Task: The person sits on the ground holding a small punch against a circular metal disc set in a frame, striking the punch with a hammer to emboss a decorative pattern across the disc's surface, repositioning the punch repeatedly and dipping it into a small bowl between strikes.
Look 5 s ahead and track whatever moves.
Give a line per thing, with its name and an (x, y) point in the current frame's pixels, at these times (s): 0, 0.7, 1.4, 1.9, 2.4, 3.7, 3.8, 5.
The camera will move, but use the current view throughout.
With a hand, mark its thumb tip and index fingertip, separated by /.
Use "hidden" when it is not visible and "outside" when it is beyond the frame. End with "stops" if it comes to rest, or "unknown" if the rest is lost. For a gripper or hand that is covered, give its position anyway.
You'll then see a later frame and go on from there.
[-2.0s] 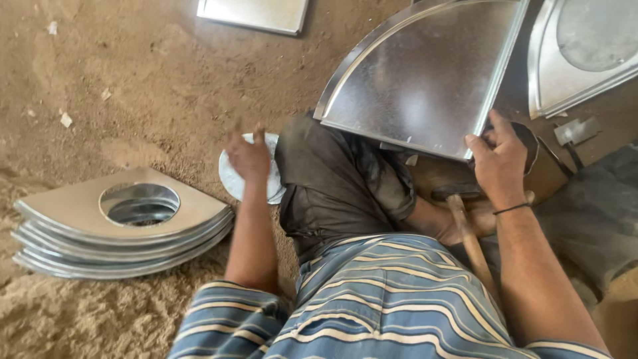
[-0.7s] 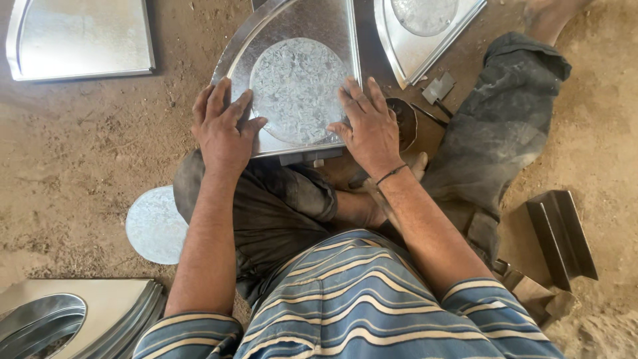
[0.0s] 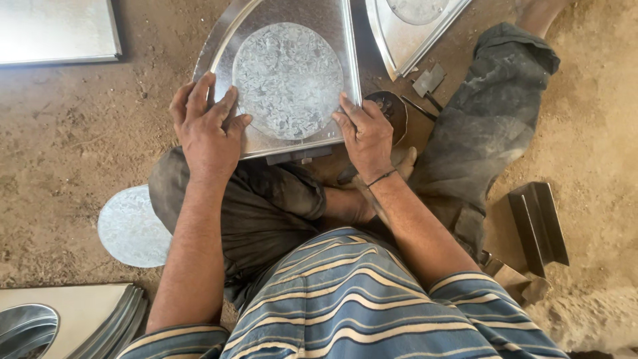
quarter-circle sheet metal tray: (284, 75) (280, 75) (279, 71) (285, 64) (285, 57) (281, 71) (281, 71) (276, 58)
round galvanized metal disc: (288, 81) (286, 79) (284, 78) (288, 67) (287, 64) (291, 69) (291, 69) (283, 63)
small dark steel punch: hidden hidden hidden hidden hidden (258, 168) (256, 166) (218, 113)
left hand: (248, 120)/(234, 94) (244, 117)/(232, 92) (241, 115)/(230, 90) (244, 104)/(234, 79) (240, 109)/(229, 78) (295, 163)/(286, 155) (293, 163)/(284, 153) (249, 117)/(221, 76)
right hand: (336, 115)/(344, 94) (335, 113)/(339, 93) (333, 112)/(338, 92) (338, 101)/(342, 83) (357, 93)/(364, 79) (384, 121)/(381, 125) (385, 120)/(382, 122) (347, 111)/(336, 86)

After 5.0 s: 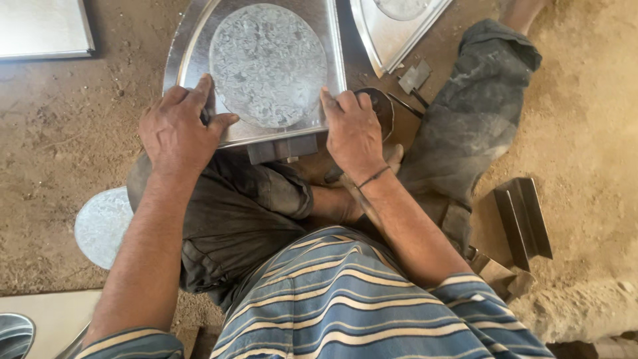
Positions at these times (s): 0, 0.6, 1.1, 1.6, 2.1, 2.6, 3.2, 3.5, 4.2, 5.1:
wooden-handled hammer: (361, 199) (361, 199) (361, 199) (361, 199) (361, 199) (361, 199) (361, 199) (361, 199) (361, 199) (339, 163)
left hand: (236, 120)/(206, 79) (234, 120)/(203, 80) (233, 119)/(202, 77) (233, 122)/(202, 80) (234, 133)/(195, 87) (227, 142)/(254, 115) (240, 132)/(255, 108) (237, 118)/(253, 93) (237, 131)/(263, 106) (237, 133)/(262, 106)
right hand: (334, 113)/(323, 88) (332, 115)/(321, 91) (331, 114)/(320, 91) (330, 115)/(320, 91) (337, 115)/(326, 89) (327, 168)/(322, 161) (302, 148)/(300, 145) (293, 121)/(294, 114) (326, 118)/(322, 118) (350, 199)/(353, 160)

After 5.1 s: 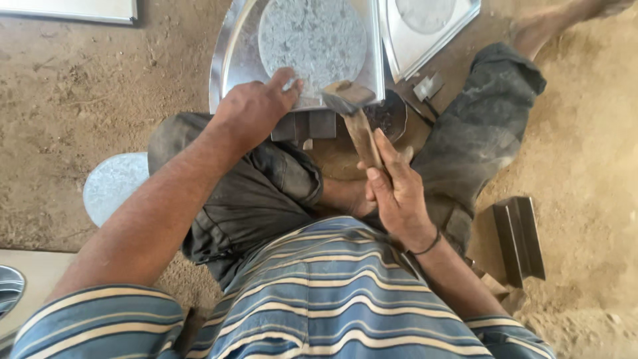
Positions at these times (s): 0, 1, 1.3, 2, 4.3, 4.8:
wooden-handled hammer: (365, 142) (350, 123) (351, 124) (433, 143) (365, 138) (359, 137)
small dark steel punch: hidden hidden (241, 96) (319, 82) (292, 79) (292, 79)
left hand: (270, 104)/(296, 82) (270, 110)/(294, 84) (262, 89)/(256, 66) (323, 95)/(322, 83) (295, 92)/(298, 64) (294, 90)/(298, 63)
right hand: (373, 173)/(381, 135) (352, 143)/(350, 107) (353, 146)/(356, 107) (437, 172)/(417, 169) (360, 142)/(366, 152) (358, 141)/(363, 154)

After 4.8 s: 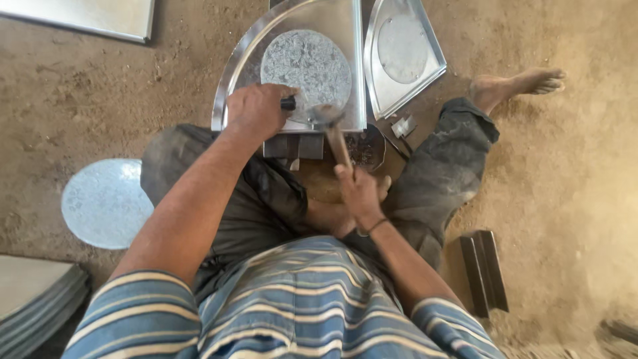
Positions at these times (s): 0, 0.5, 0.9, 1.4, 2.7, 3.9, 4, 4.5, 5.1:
wooden-handled hammer: (343, 160) (358, 150) (346, 151) (372, 167) (387, 137) (397, 153) (358, 159) (365, 141) (346, 143)
small dark steel punch: (287, 103) (289, 103) (289, 103) (289, 110) (292, 118) stops
left hand: (288, 112)/(294, 90) (290, 115)/(295, 91) (291, 115)/(294, 92) (291, 122)/(289, 102) (294, 127)/(292, 106) (294, 129)/(292, 111) stops
right hand: (342, 162)/(345, 175) (361, 156)/(352, 177) (353, 165)/(357, 172) (349, 180)/(355, 183) (377, 157)/(369, 165) (360, 164)/(353, 172) (353, 169)/(351, 177) (367, 156)/(361, 175) (351, 158)/(364, 152)

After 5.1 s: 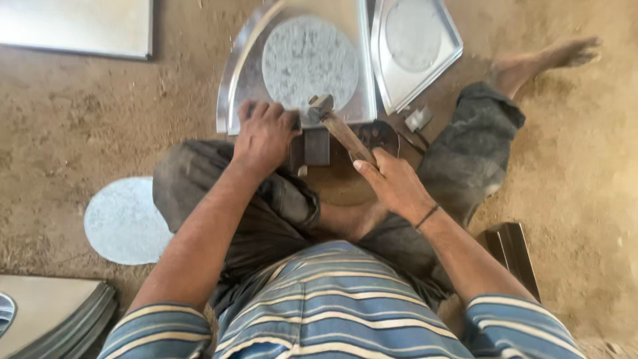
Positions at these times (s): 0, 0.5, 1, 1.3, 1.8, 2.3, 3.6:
wooden-handled hammer: (352, 146) (380, 145) (355, 153) (382, 168) (379, 161) (371, 161) (366, 142)
small dark steel punch: (296, 123) (297, 128) (295, 124) (309, 92) (320, 108) (312, 111) (290, 74)
left hand: (296, 134)/(294, 114) (296, 133)/(296, 115) (296, 135)/(295, 116) (315, 102)/(312, 92) (321, 112)/(322, 101) (319, 114)/(322, 104) (302, 73)/(304, 73)
right hand: (358, 161)/(372, 153) (369, 164)/(365, 177) (368, 161)/(368, 177) (377, 186)/(376, 198) (390, 185)/(389, 201) (379, 181)/(381, 195) (362, 166)/(362, 179)

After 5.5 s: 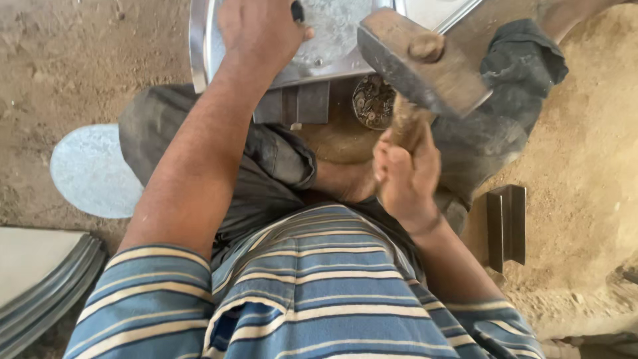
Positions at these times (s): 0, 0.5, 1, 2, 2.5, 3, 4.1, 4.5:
quarter-circle sheet metal tray: hidden outside (298, 17) (296, 16) (299, 13) (289, 13) (309, 34) (307, 16)
round galvanized metal disc: hidden outside (311, 13) (308, 5) (311, 5) (304, 14) (307, 21) (304, 1)
wooden-handled hammer: (407, 118) (359, 99) (363, 109) (363, 183) stops
small dark steel punch: hidden (300, 10) (298, 9) (302, 32) (300, 52) (262, 69) (223, 43) (224, 45)
right hand: (390, 136)/(381, 127) (355, 122)/(364, 128) (357, 117)/(360, 129) (389, 99)/(387, 97) (386, 94)/(385, 87) (392, 97)/(390, 90) (389, 122)/(390, 115) (365, 138)/(366, 132)

